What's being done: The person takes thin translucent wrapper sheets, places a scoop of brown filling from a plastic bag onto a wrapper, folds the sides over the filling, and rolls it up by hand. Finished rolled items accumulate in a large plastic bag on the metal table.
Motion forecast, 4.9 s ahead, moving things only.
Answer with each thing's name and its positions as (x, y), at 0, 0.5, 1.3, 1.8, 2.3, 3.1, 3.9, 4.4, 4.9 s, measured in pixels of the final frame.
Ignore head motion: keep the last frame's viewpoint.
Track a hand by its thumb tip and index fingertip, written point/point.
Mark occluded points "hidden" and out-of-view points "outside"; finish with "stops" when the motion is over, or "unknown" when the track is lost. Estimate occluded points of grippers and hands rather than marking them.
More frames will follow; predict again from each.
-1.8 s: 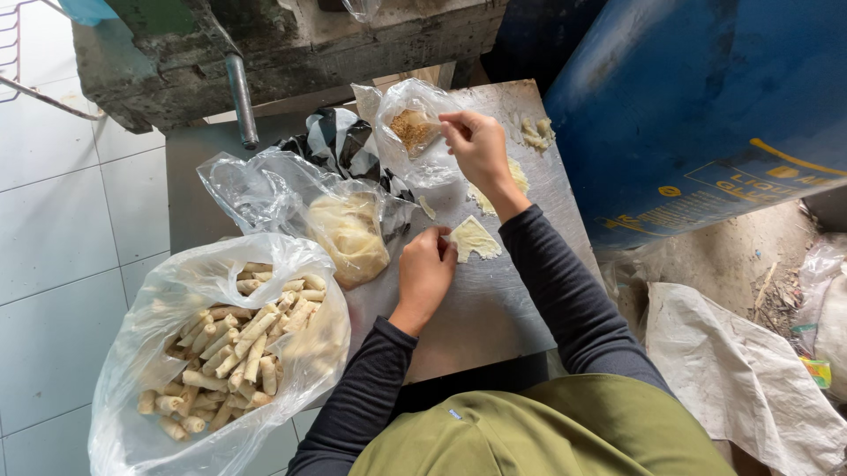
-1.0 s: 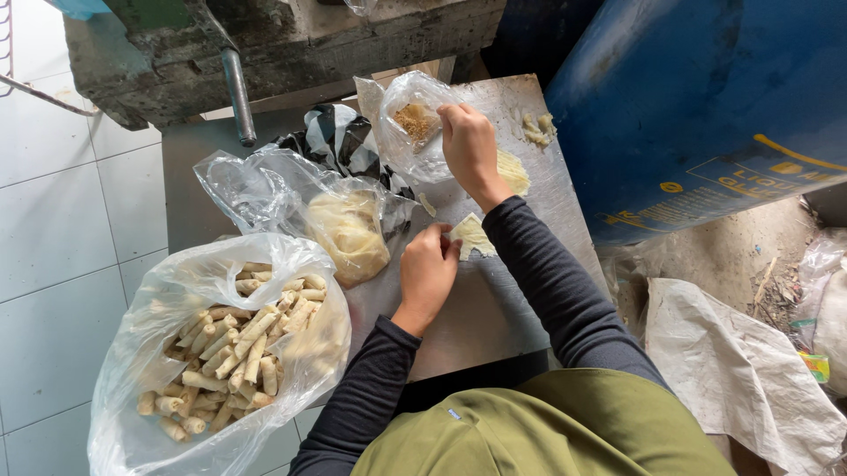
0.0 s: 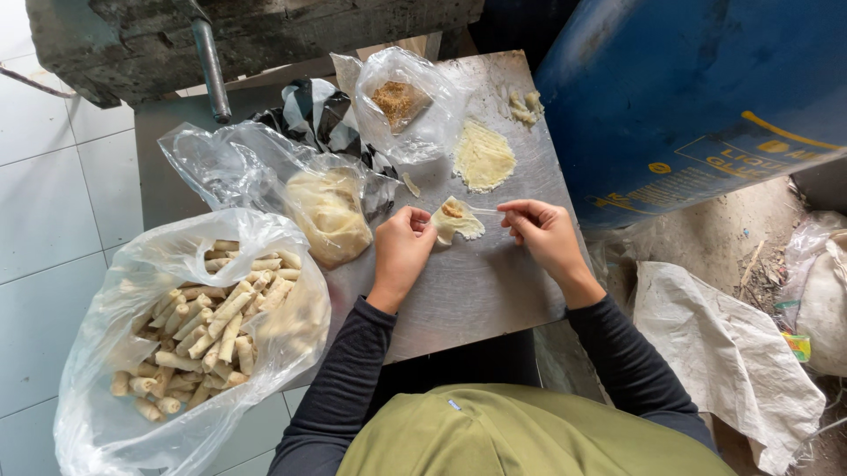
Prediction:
small clear plastic spoon: (474, 210) (468, 221) (460, 138) (411, 113) stops
thin pale wrapper sheet: (457, 222) (456, 219) (459, 221) (463, 222) (461, 220) (456, 215) (449, 202) stops
left hand: (431, 224)/(426, 219) (432, 220)/(428, 215) (439, 220)/(435, 212) (450, 226)/(447, 223) (452, 227)/(448, 227) (447, 249)/(449, 226) (438, 220)/(441, 218) (444, 207)/(439, 202) (444, 216)/(446, 213)
right hand: (508, 213)/(497, 208) (512, 224)/(491, 216) (489, 156)/(489, 149) (481, 210)/(488, 201) (481, 228)/(487, 226) (464, 233)/(458, 221) (459, 209)/(459, 209) (454, 212)/(463, 204) (455, 218)/(458, 219)

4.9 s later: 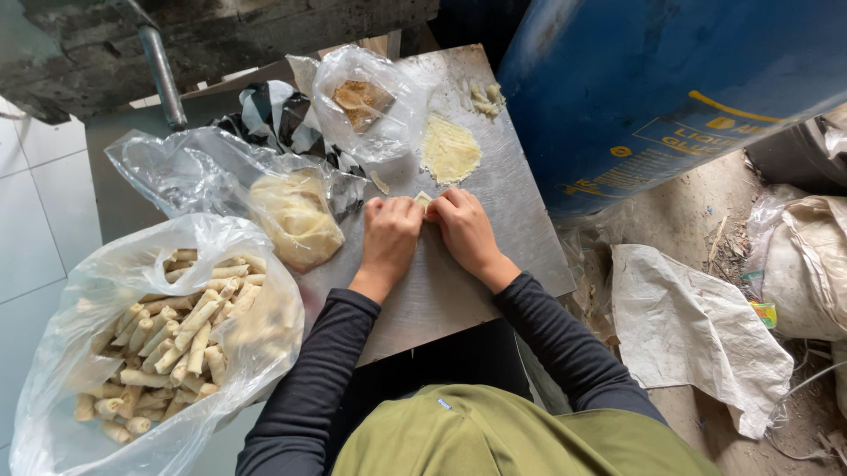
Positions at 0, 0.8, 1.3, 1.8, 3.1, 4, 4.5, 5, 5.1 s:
thin pale wrapper sheet: (423, 202) (421, 202) (423, 216) (429, 204) (181, 312) stops
thin pale wrapper sheet: (450, 149) (450, 149) (450, 149) (450, 149) (453, 160) (426, 206) stops
left hand: (417, 213)/(419, 210) (416, 199)/(407, 197) (418, 214)/(412, 214) (422, 177)/(413, 178) (448, 181)/(447, 171) (409, 210)/(408, 212) stops
right hand: (429, 214)/(432, 214) (427, 199)/(438, 196) (434, 211)/(439, 208) (435, 168)/(444, 167) (463, 151)/(464, 152) (402, 127)/(404, 114) (396, 111)/(396, 107) (389, 106)/(387, 100) (390, 107)/(388, 102)

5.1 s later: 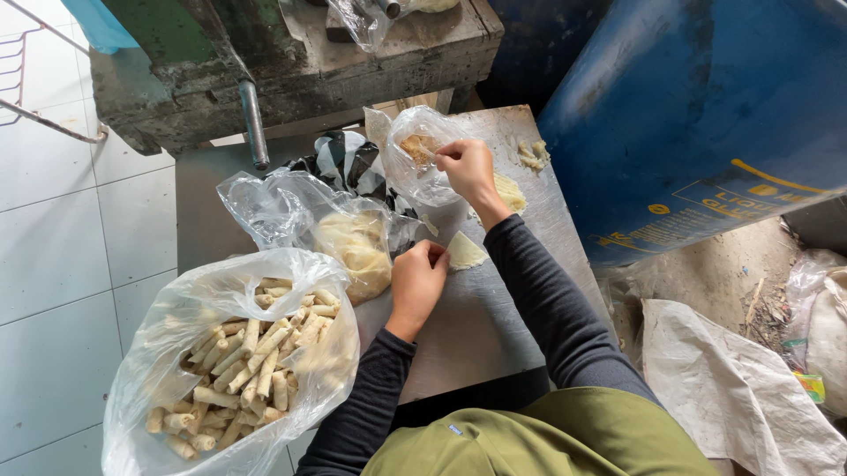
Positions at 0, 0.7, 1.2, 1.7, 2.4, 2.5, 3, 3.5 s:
small clear plastic spoon: (429, 153) (480, 255) (484, 261) (439, 155) (429, 158) stops
left hand: (447, 253)/(442, 252) (442, 251)/(437, 251) (443, 249)/(439, 250) (449, 253)/(444, 246) (456, 256)/(450, 254) (457, 259)/(452, 255) stops
right hand: (437, 155)/(435, 150) (507, 264)/(502, 259) (519, 272)/(507, 262) (450, 165)/(453, 161) (477, 256)/(481, 252) (472, 260)/(476, 248) (469, 261)/(471, 243) (478, 258)/(487, 249)

